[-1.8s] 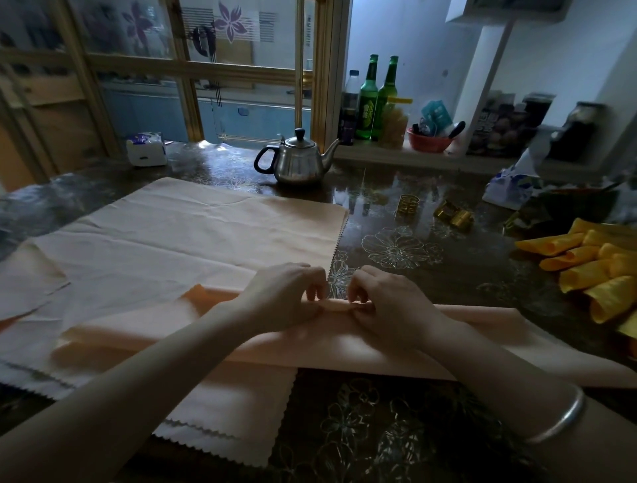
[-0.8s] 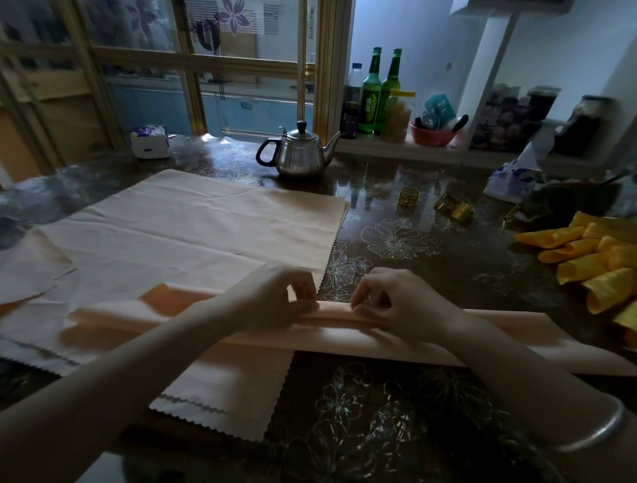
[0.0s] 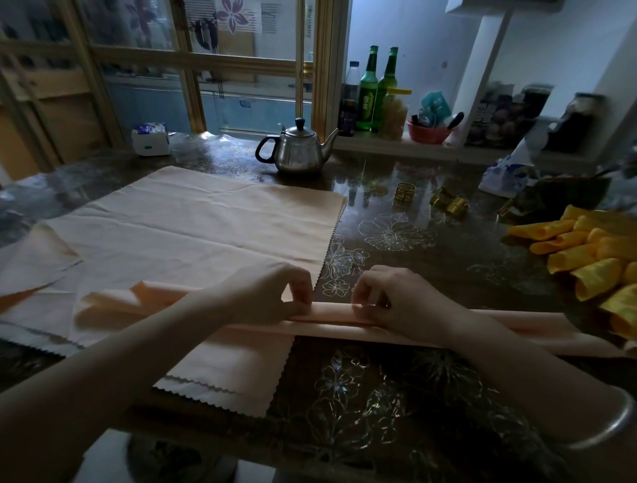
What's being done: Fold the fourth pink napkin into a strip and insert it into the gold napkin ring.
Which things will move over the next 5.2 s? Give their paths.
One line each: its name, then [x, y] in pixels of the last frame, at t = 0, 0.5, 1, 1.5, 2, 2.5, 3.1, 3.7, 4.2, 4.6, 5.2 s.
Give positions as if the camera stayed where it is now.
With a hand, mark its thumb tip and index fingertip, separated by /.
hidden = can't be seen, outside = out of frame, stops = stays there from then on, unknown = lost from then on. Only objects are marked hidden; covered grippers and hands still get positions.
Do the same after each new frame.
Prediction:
pink cloth napkin: [332, 319] [333, 318] [331, 321] [329, 332] [328, 337] [339, 324] [390, 176] [379, 263] [385, 271] [388, 272] [406, 276]
left hand: [309, 306]/[312, 296] [310, 312]/[314, 299] [299, 314]/[300, 312] [285, 338]/[288, 328] [253, 333]/[255, 321] [263, 322]/[262, 319] [357, 202]/[356, 206] [368, 259]/[366, 264] [368, 260]/[363, 262] [379, 275]/[375, 273] [401, 291]/[400, 281]
right hand: [353, 312]/[352, 306] [350, 317]/[352, 303] [357, 315]/[351, 308] [370, 340]/[366, 332] [396, 351]/[388, 334] [413, 330]/[412, 330] [419, 186]/[408, 202] [403, 248]/[397, 253] [375, 272]/[391, 263] [402, 285]/[405, 279] [423, 251]/[423, 257]

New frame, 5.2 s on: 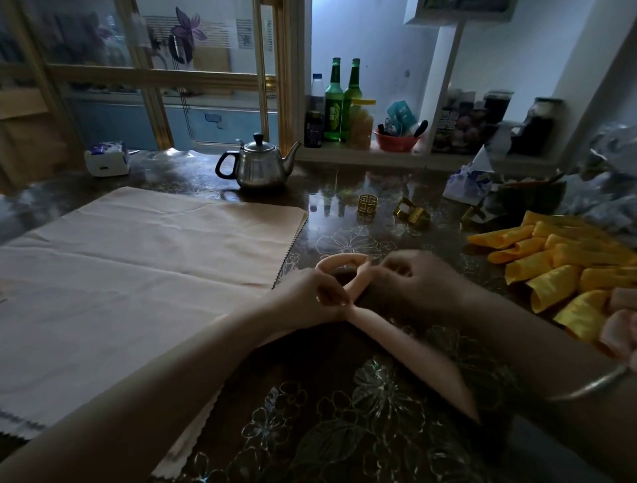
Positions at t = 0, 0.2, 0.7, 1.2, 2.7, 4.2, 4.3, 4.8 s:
pink cloth napkin: [355, 297] [357, 296] [356, 293] [356, 291] [361, 298] [344, 289] [343, 287] [352, 299]
gold napkin ring: [418, 216] [418, 216] [413, 212] [416, 223] [399, 308] [366, 293] [369, 293] [378, 296]
left hand: [350, 313]/[351, 302] [362, 316]/[355, 302] [363, 310]/[352, 297] [363, 310]/[356, 301] [374, 306]/[356, 302] [353, 302]/[354, 288] [359, 293]/[361, 272] [364, 308]/[366, 271]
right hand: [371, 270]/[374, 276] [400, 242]/[409, 217] [407, 222]/[418, 203] [411, 227]/[424, 199] [385, 312]/[396, 284] [360, 309]/[368, 277] [360, 311]/[371, 278] [365, 311]/[384, 282]

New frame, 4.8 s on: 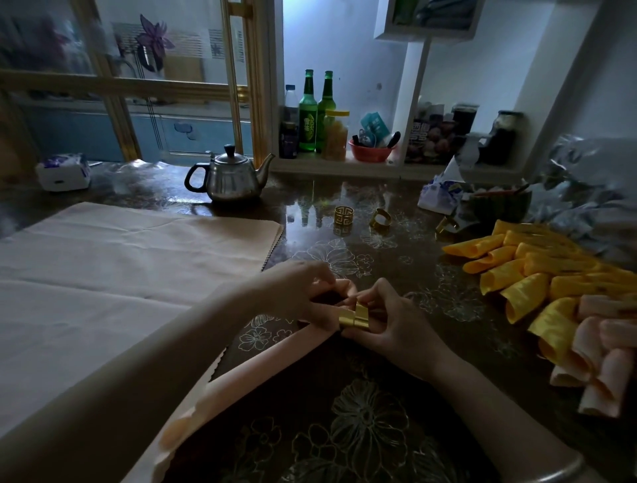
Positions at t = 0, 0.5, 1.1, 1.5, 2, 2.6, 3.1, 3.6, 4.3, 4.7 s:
pink cloth napkin: [328, 319] [340, 312] [340, 318] [341, 316] [334, 320] [324, 314] [333, 320] [361, 314] stops
left hand: [342, 328]/[343, 287] [342, 321]/[328, 303] [333, 326]/[349, 307] [338, 319]/[340, 298] [325, 332]/[322, 285] [316, 329]/[300, 303] [331, 316]/[328, 310] [369, 320]/[350, 300] [354, 322]/[347, 297] [353, 325]/[349, 298]
right hand: [343, 332]/[361, 299] [345, 332]/[363, 300] [354, 326]/[361, 302] [351, 335]/[358, 291] [349, 331]/[351, 298] [338, 324]/[345, 293] [365, 321]/[364, 305] [376, 321]/[367, 306] [381, 337]/[391, 339] [373, 307]/[377, 288]

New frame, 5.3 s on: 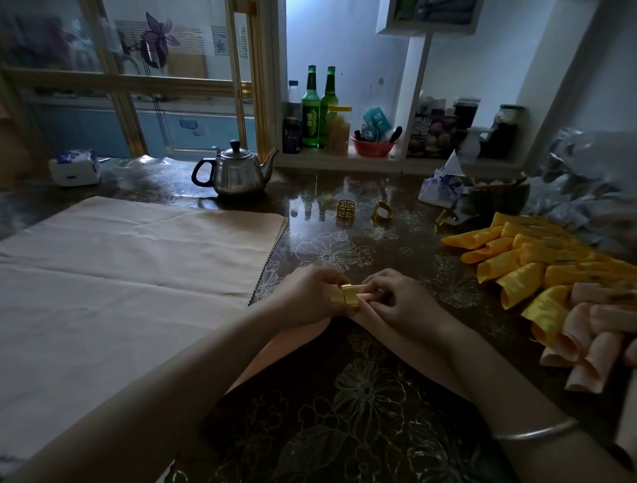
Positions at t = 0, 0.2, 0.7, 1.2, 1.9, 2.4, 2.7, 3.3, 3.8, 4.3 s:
pink cloth napkin: [358, 307] [359, 307] [339, 302] [340, 304] [351, 300] [386, 290] [430, 260] [434, 225] [417, 221] [425, 228]
gold napkin ring: [346, 297] [347, 296] [342, 298] [341, 302] [353, 295] [380, 284] [423, 253] [428, 220] [429, 216] [428, 223]
left hand: [354, 310]/[351, 284] [355, 312]/[351, 284] [320, 298]/[326, 290] [320, 311]/[306, 305] [331, 304]/[330, 263] [391, 292]/[374, 271] [422, 256]/[411, 248] [420, 221]/[416, 212] [401, 210]/[391, 197] [203, 296]/[210, 288]
right hand: [365, 299]/[360, 291] [362, 298]/[361, 294] [356, 295]/[358, 294] [359, 300]/[369, 301] [374, 306]/[381, 291] [403, 302]/[410, 261] [443, 266]/[450, 245] [449, 229]/[455, 225] [425, 225]/[433, 213] [252, 306]/[224, 286]

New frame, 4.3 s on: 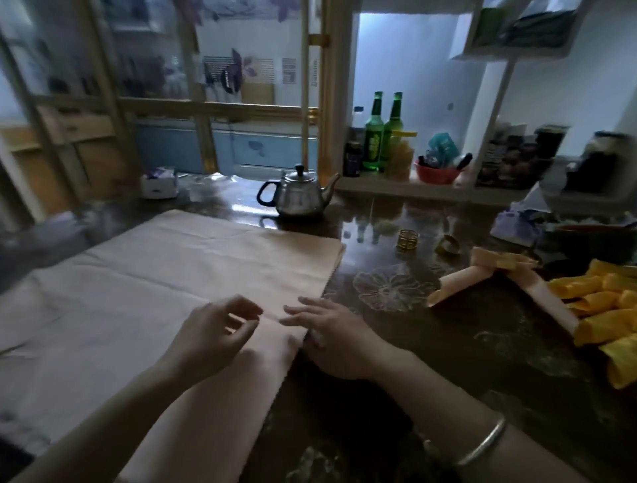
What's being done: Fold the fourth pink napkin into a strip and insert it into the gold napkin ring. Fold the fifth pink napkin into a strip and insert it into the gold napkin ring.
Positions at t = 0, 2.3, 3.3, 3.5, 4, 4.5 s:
pink cloth napkin: [159, 304] [214, 375] [273, 391] [287, 361] [297, 320] [293, 308]
left hand: [257, 323]/[265, 316] outside/[249, 469] [224, 334]/[222, 329] [237, 297]/[235, 296] [258, 251]/[256, 251] [264, 251]/[260, 250]
right hand: [303, 339]/[278, 315] [361, 380]/[347, 382] [374, 389]/[380, 395] [366, 337]/[371, 343] [339, 273]/[349, 278] [339, 270]/[353, 269]

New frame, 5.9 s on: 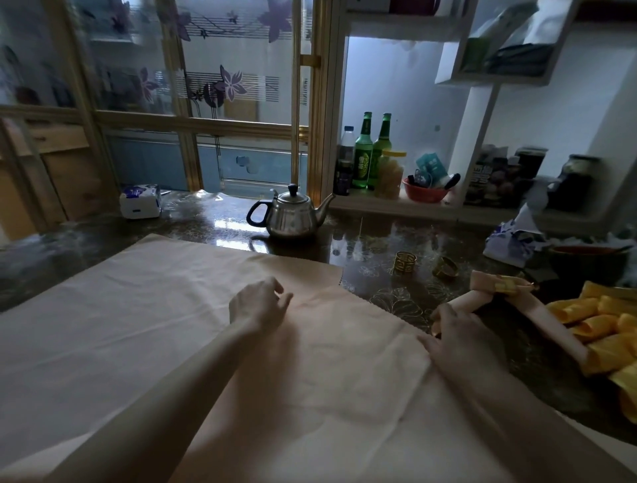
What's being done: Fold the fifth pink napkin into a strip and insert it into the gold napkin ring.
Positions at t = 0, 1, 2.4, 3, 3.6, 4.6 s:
pink cloth napkin: [338, 393] [293, 400] [331, 402] [335, 389] [334, 361] [332, 375]
left hand: [290, 289]/[281, 287] [162, 456]/[198, 361] [321, 446]/[303, 358] [296, 301]/[294, 293] [324, 299]/[312, 298] [316, 298]/[317, 298]
right hand: [417, 327]/[430, 320] [276, 400]/[298, 353] [503, 421]/[515, 385] [362, 309]/[367, 301] [342, 296]/[350, 299] [348, 296]/[345, 295]

